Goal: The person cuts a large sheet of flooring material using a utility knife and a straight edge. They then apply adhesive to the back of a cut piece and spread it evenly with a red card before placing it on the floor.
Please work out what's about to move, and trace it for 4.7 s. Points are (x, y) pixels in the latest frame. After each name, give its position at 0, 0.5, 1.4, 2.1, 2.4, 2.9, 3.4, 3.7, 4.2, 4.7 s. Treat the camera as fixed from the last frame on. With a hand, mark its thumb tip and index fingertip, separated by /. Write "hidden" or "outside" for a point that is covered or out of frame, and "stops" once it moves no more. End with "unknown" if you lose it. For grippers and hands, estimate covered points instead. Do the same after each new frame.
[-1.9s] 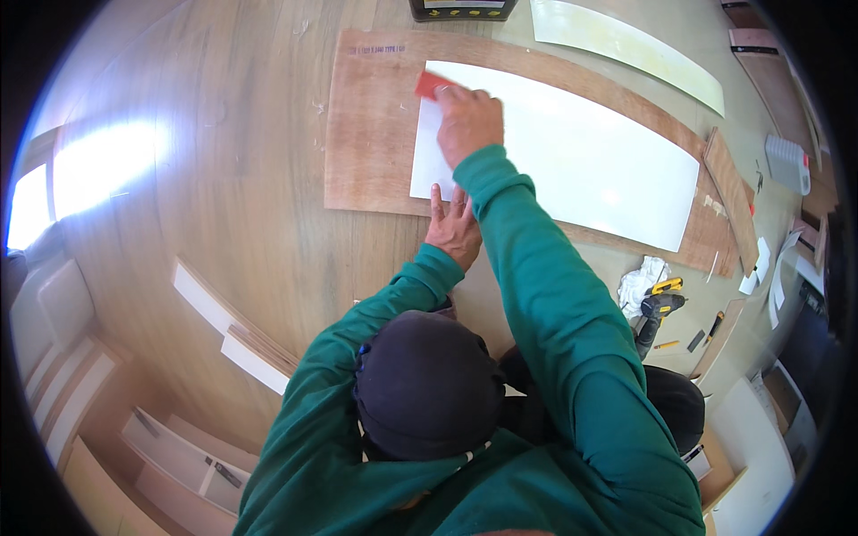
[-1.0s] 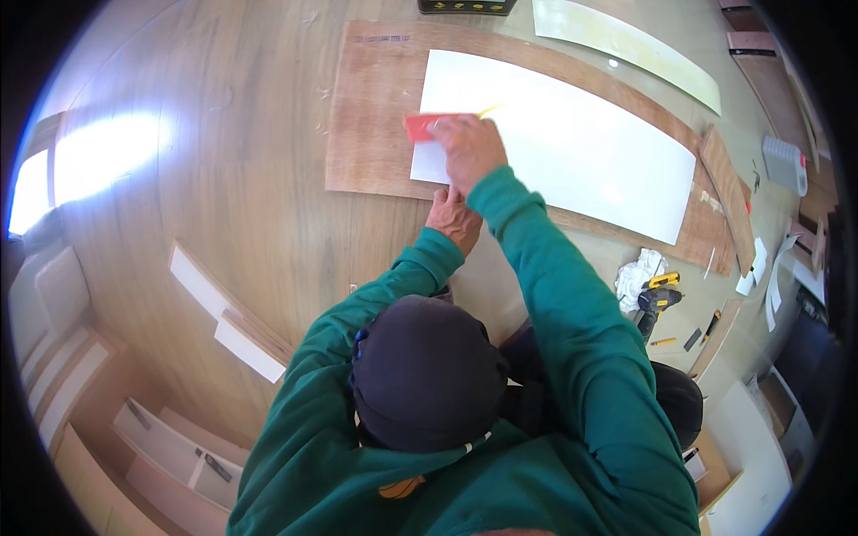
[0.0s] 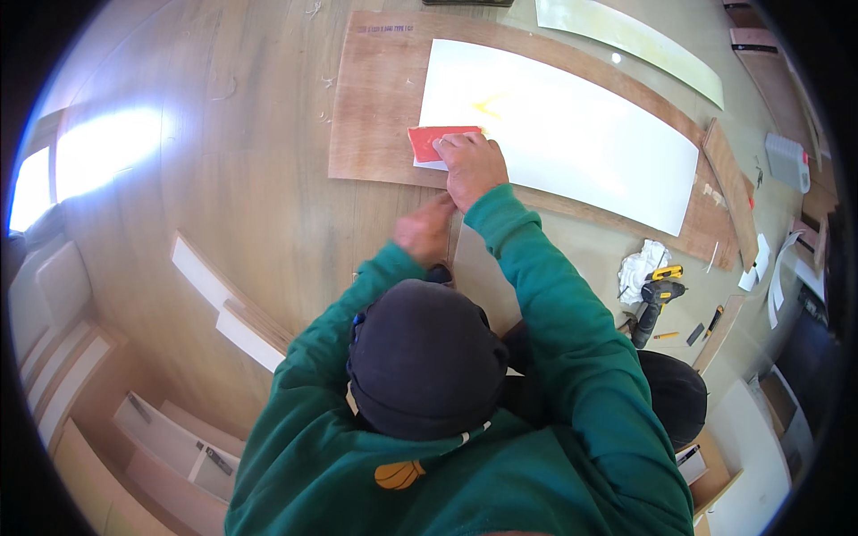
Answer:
red spreader card: (436, 142) (435, 165) (516, 66) (486, 69) (465, 145) (568, 90) (542, 72) (534, 74) (525, 198) (576, 101)
left hand: (437, 213)/(444, 196) (431, 98)/(424, 96) (428, 100)/(419, 99) (426, 99)/(418, 103) (424, 98)/(418, 99) (423, 98)/(417, 98) (421, 99)/(413, 100) (423, 99)/(416, 100) (425, 97)/(417, 96) (408, 95)/(399, 93)
right hand: (455, 160)/(439, 145) (457, 183)/(443, 175) (533, 87)/(523, 67) (507, 91)/(494, 73) (494, 160)/(474, 150) (590, 115)/(579, 97) (561, 96)/(551, 76) (551, 96)/(538, 79) (553, 205)/(533, 194) (599, 127)/(587, 105)

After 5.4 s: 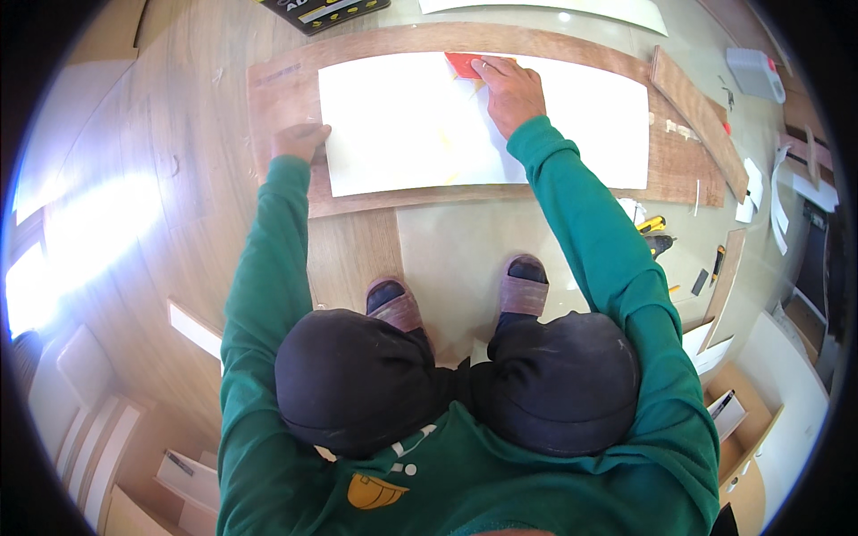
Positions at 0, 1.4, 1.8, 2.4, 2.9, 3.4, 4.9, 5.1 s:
red spreader card: (469, 66) (501, 70) (523, 62) (499, 201) (543, 75) (545, 71) (575, 78) (556, 92)
left hand: (327, 130)/(321, 130) (323, 130)/(319, 132) (320, 133)/(317, 134) (318, 128)/(312, 130) (313, 129)/(308, 131) (313, 132)/(308, 134) (304, 134)/(301, 137) (303, 133)/(300, 136)
right hand: (495, 83)/(478, 64) (526, 87)/(510, 68) (544, 84)/(532, 67) (523, 208)/(505, 195) (566, 97)/(552, 75) (568, 88)/(555, 71) (597, 94)/(588, 77) (577, 112)/(565, 97)

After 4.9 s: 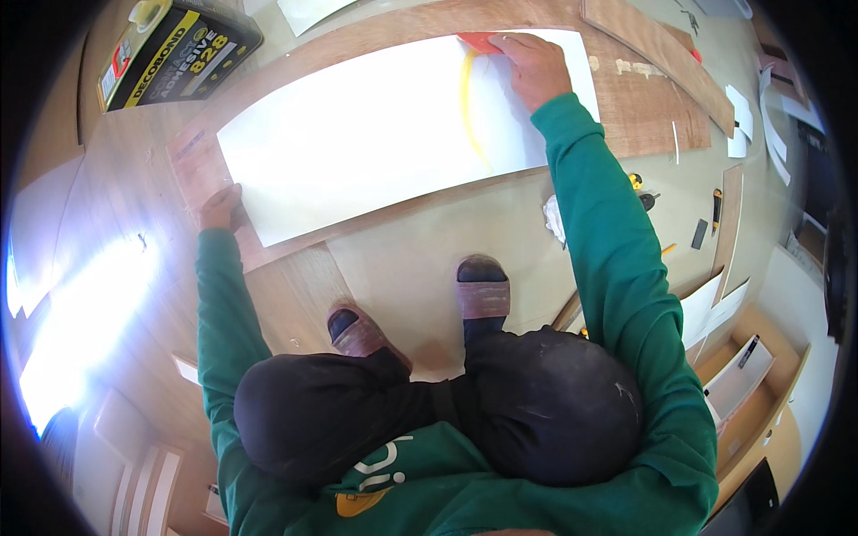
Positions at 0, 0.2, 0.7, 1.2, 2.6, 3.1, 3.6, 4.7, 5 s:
red spreader card: (481, 43) (463, 67) (544, 114) (514, 44) (528, 209) (574, 87) (570, 114) (561, 110) (555, 90)
wide white laminate sheet: (405, 119) (405, 119) (405, 119) (405, 119) (405, 119) (405, 119) (405, 119) (413, 105) (421, 100)
left hand: (236, 186)/(238, 187) (236, 185)/(237, 185) (232, 185)/(233, 185) (234, 188)/(236, 190) (234, 184)/(234, 184) (223, 189)/(226, 186) (201, 209)/(199, 202) (453, 183)/(472, 165) (470, 177)/(489, 159)
right hand: (514, 53)/(496, 37) (495, 81)/(475, 69) (573, 137)/(559, 119) (545, 58)/(526, 40) (560, 208)/(544, 195) (592, 113)/(589, 97) (581, 140)/(582, 119) (574, 141)/(576, 121) (573, 111)/(571, 93)

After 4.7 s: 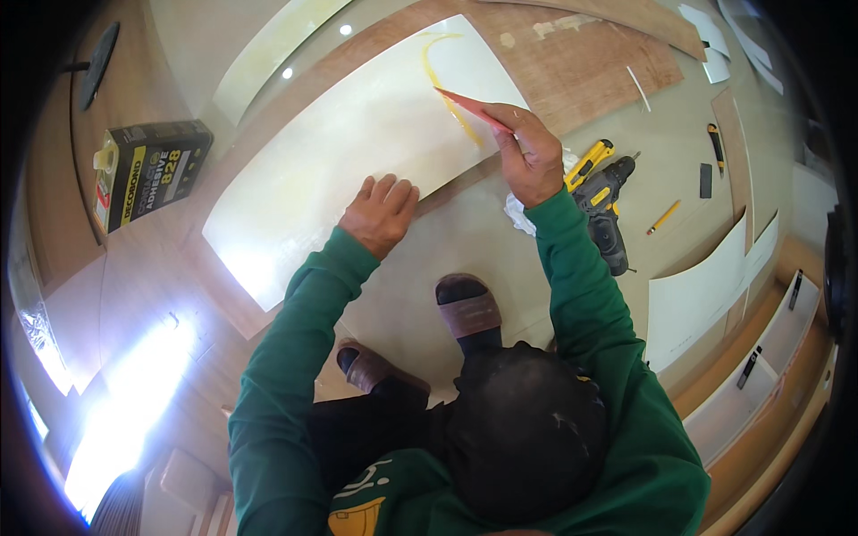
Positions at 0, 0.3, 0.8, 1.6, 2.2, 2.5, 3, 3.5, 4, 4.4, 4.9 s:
red spreader card: (469, 106) (459, 87) (455, 35) (467, 20) (468, 77) (503, 148) (467, 37) (466, 30) (507, 53) (498, 51) (512, 82)
left hand: (400, 211)/(412, 189) (417, 201)/(429, 177) stops
right hand: (497, 131)/(487, 111) (488, 100)/(475, 83) (486, 41)/(465, 29) (498, 31)/(476, 16) (499, 84)/(479, 78) (537, 152)/(510, 146) (503, 49)/(484, 33) (493, 34)/(477, 24) (539, 67)/(517, 53) (535, 58)/(509, 42) (545, 83)/(520, 76)

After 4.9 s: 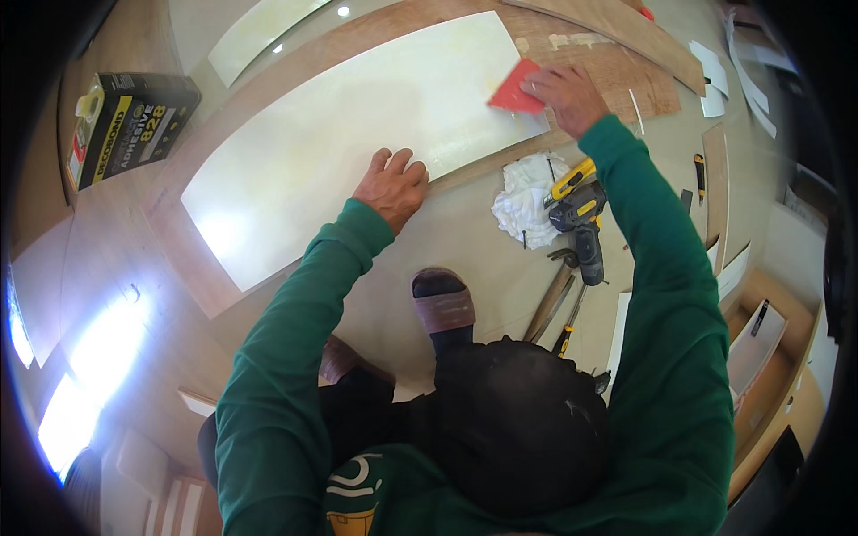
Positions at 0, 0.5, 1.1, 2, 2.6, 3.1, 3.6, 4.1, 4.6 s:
red spreader card: (517, 88) (550, 131) (535, 139) hidden (286, 98) (337, 211) (456, 25) (435, 38) (430, 43)
wide white laminate sheet: (354, 127) (360, 128) (358, 135) (78, 351) (159, 395) (62, 321) hidden hidden hidden
left hand: (405, 192)/(420, 177) (406, 188)/(424, 174) (403, 189)/(418, 176) (108, 253)/(99, 241) (66, 394)/(54, 393) unknown
right hand: (550, 95)/(527, 84) (575, 142)/(557, 122) (567, 150)/(541, 139) unknown

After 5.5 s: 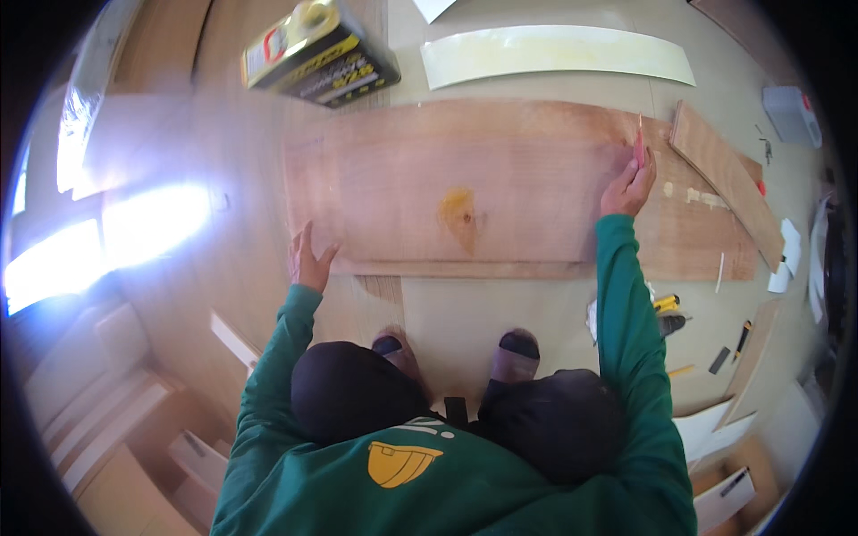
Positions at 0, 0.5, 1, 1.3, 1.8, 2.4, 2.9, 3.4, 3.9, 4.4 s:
red spreader card: (639, 145) (510, 175) (421, 227) (385, 188) (367, 200) (418, 145) (365, 171) (417, 154) (380, 188) (389, 170)
left hand: (335, 244)/(315, 220) (389, 261)/(367, 241) (416, 336)/(419, 322) stops
right hand: (637, 160)/(643, 144) (538, 200)/(529, 180) (439, 238)/(439, 230) (400, 196)/(388, 184) (390, 208)/(382, 196) (431, 171)/(428, 152) (379, 187)/(370, 170) (414, 179)/(413, 169) (397, 206)/(384, 192) (408, 190)/(396, 177)

